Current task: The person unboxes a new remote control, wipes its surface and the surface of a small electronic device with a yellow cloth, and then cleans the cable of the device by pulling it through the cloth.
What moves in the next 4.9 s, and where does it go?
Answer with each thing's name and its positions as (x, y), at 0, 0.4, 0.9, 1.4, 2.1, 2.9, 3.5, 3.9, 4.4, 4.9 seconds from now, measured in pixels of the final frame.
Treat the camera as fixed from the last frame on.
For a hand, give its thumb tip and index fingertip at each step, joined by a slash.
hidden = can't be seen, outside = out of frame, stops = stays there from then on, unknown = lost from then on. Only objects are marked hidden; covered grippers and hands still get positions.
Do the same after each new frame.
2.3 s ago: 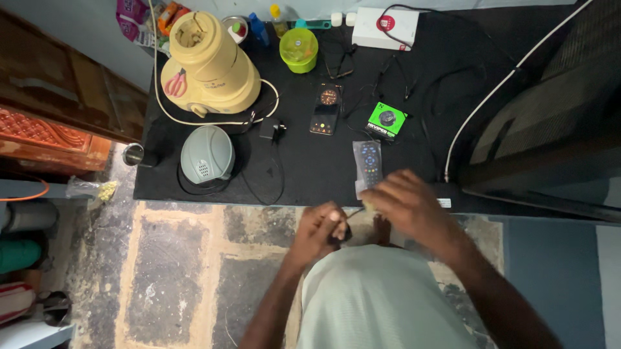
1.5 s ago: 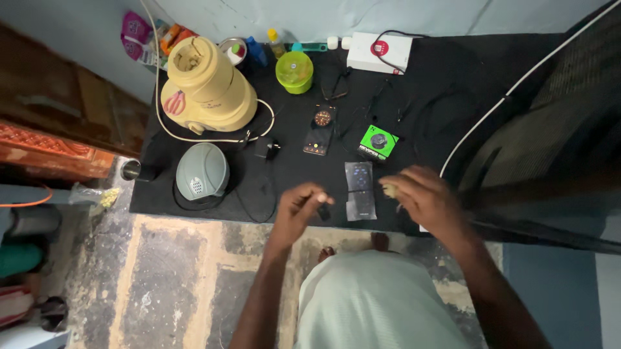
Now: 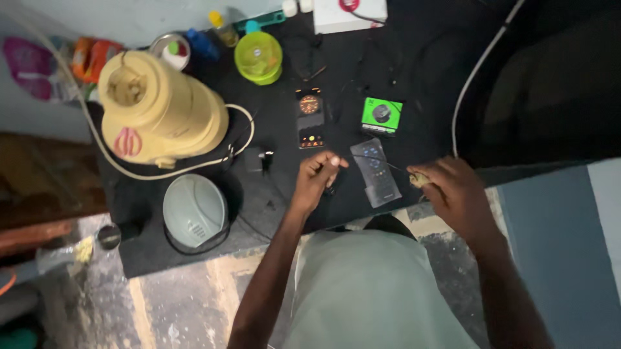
yellow cloth: (418, 179) (428, 178) (427, 169) (421, 168) (417, 166) (404, 159) (385, 167) (378, 180) (391, 155) (380, 176)
small round black device with cable: (329, 187) (348, 165) (351, 166) (360, 176) (375, 192) (351, 196) (347, 202) stops
left hand: (336, 159)/(344, 167) (343, 141)/(359, 152) (344, 147)/(361, 149) (398, 170)/(408, 147) (367, 188)/(367, 161) (350, 194)/(344, 180) (356, 203)/(347, 183) (369, 203)/(357, 185) (333, 214)/(325, 205) (372, 201)/(368, 196)
right hand: (424, 185)/(415, 169) (430, 183)/(426, 167) (431, 173)/(421, 159) (426, 172)/(414, 159) (423, 166)/(407, 158) (410, 161)/(397, 154) (393, 170)/(380, 163) (388, 179)/(370, 173) (399, 157)/(384, 150) (387, 178)/(372, 171)

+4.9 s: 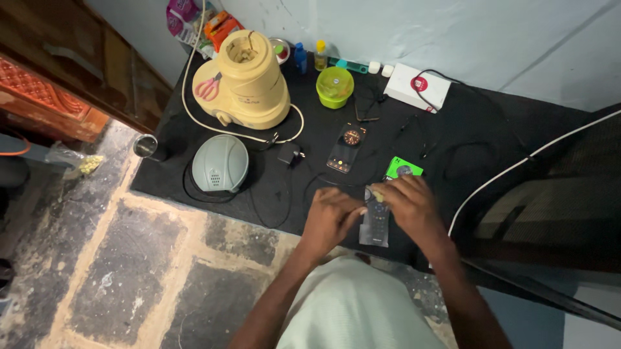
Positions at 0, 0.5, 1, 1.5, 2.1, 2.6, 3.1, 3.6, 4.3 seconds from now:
yellow cloth: (378, 195) (394, 193) (429, 197) (380, 211) (398, 211) (439, 215) (420, 244) (502, 262) (447, 272)
small round black device with cable: (340, 205) (340, 203) (335, 205) (341, 206) (347, 206) (357, 207) (366, 217) (367, 198) (366, 201)
left hand: (363, 211)/(361, 207) (306, 185)/(311, 181) (342, 203)/(351, 200) (375, 216)/(376, 215) (348, 192)/(355, 191) (373, 201)/(378, 204) (395, 229)/(395, 227) (332, 164)/(329, 159) (447, 189)/(454, 185)
right hand: (383, 199)/(375, 187) (399, 195)/(390, 181) (442, 186)/(432, 179) (376, 217)/(377, 195) (403, 214)/(401, 201) (441, 211)/(430, 215) (414, 236)/(410, 225) (527, 251)/(509, 252) (448, 264)/(440, 258)

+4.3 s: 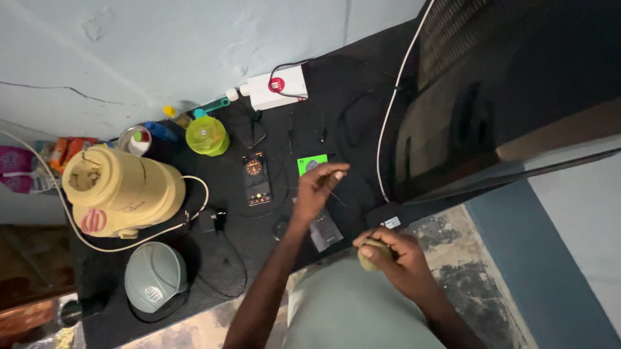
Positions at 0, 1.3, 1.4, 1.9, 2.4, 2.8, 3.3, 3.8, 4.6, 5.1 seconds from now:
yellow cloth: (370, 255) (347, 206) (349, 204) (368, 207) (351, 213) (346, 211) (340, 203) (341, 210) (351, 175) (358, 186)
small round black device with cable: (281, 230) (290, 233) (292, 231) (295, 232) (292, 233) (288, 227) (287, 221) hidden hidden (281, 219)
left hand: (341, 175)/(346, 167) (321, 248)/(308, 239) (321, 249)/(307, 241) (326, 247)/(323, 243) (311, 242)/(313, 243) (299, 230)/(300, 232) (295, 214)/(293, 211) (298, 197)/(295, 193) (312, 148)/(310, 137) (318, 116)/(318, 113)
right hand: (365, 249)/(360, 245) (341, 194)/(332, 195) (344, 194)/(336, 195) (366, 191)/(357, 193) (352, 213)/(346, 203) (346, 209)/(341, 203) (341, 200)/(345, 189) (344, 209)/(344, 200) (356, 174)/(357, 164) (363, 182)/(360, 175)

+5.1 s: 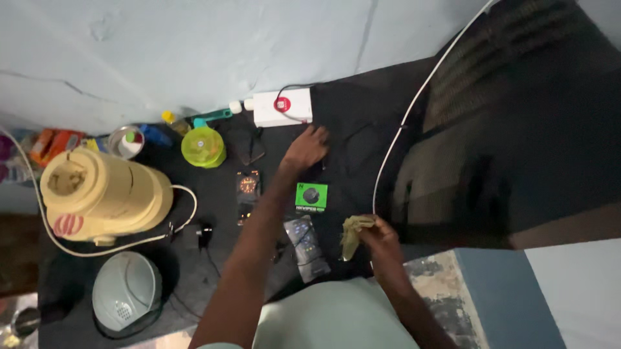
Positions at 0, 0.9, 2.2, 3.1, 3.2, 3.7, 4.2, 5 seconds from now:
yellow cloth: (353, 234) (359, 208) (351, 185) (337, 210) (344, 222) (364, 262) (375, 274) (374, 249)
black power cord with two-pin plug: (308, 123) (350, 149) (342, 168) (343, 173) (347, 180) (357, 164) (368, 216) (353, 248)
left hand: (320, 151)/(321, 147) (338, 177)/(341, 178) (332, 188)/(344, 199) (334, 210)/(345, 203) (333, 208)/(341, 200) (340, 179)/(353, 171) (351, 233)/(354, 225) (330, 258)/(333, 250)
right hand: (359, 230)/(357, 221) (361, 209)/(366, 195) (349, 189)/(348, 178) (352, 219)/(342, 206) (360, 224)/(347, 214) (376, 267)/(369, 257) (375, 286)/(378, 280) (391, 251)/(382, 244)

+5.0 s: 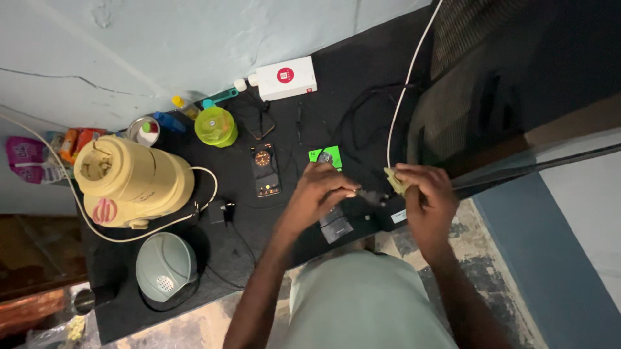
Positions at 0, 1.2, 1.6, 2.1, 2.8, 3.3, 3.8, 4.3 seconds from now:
yellow cloth: (395, 180) (368, 187) (374, 189) (392, 179) (396, 186) (397, 197) (388, 200) (358, 183)
black power cord with two-pin plug: (375, 198) (369, 189) (372, 193) (381, 179) (404, 193) (399, 200) (387, 203) (360, 182)
left hand: (353, 196)/(355, 188) (362, 195)/(362, 187) (365, 200)/(365, 191) (361, 183)/(361, 174) (389, 198)/(385, 195) (387, 207)/(389, 210) (380, 208)/(384, 208) (353, 198)/(356, 195)
right hand: (412, 180)/(402, 174) (376, 200)/(373, 189) (382, 199)/(379, 187) (399, 189)/(399, 175) (400, 203)/(391, 181) (399, 203)/(398, 191) (398, 199)/(385, 187) (360, 193)/(353, 180)

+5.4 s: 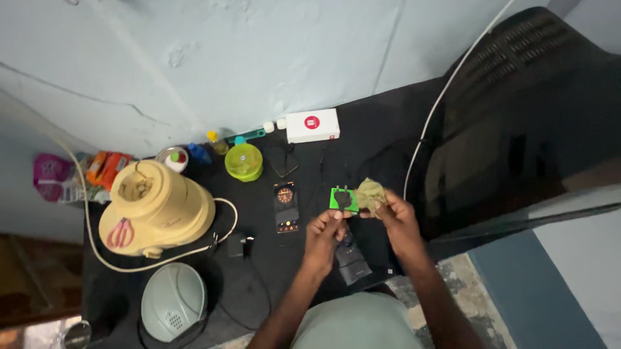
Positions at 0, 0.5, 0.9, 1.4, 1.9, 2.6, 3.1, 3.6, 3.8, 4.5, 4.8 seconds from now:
yellow cloth: (371, 195) (362, 203) (365, 207) (368, 207) (356, 215) (397, 198) (377, 227) (398, 225) (401, 231) (403, 240) (410, 237)
black power cord with two-pin plug: (343, 199) (356, 210) (353, 215) (353, 210) (351, 220) (360, 214) (367, 227) (379, 222) (378, 201) (403, 99) (443, 73)
left hand: (339, 214)/(349, 216) (352, 221)/(358, 219) (354, 226)/(353, 220) (349, 223)/(349, 227) (347, 227)/(347, 228) (352, 226)/(353, 231) (359, 233)/(357, 241) (373, 229)/(374, 235) (373, 213)/(378, 213) (416, 93)/(417, 93) (429, 79)/(427, 76)
right hand: (376, 204)/(367, 192) (360, 206)/(356, 198) (366, 210)/(363, 198) (369, 208)/(368, 199) (356, 216)/(350, 209) (405, 194)/(399, 190) (370, 231)/(373, 232) (403, 226)/(399, 221) (407, 232)/(400, 226) (406, 239)/(398, 235) (416, 236)/(409, 232)

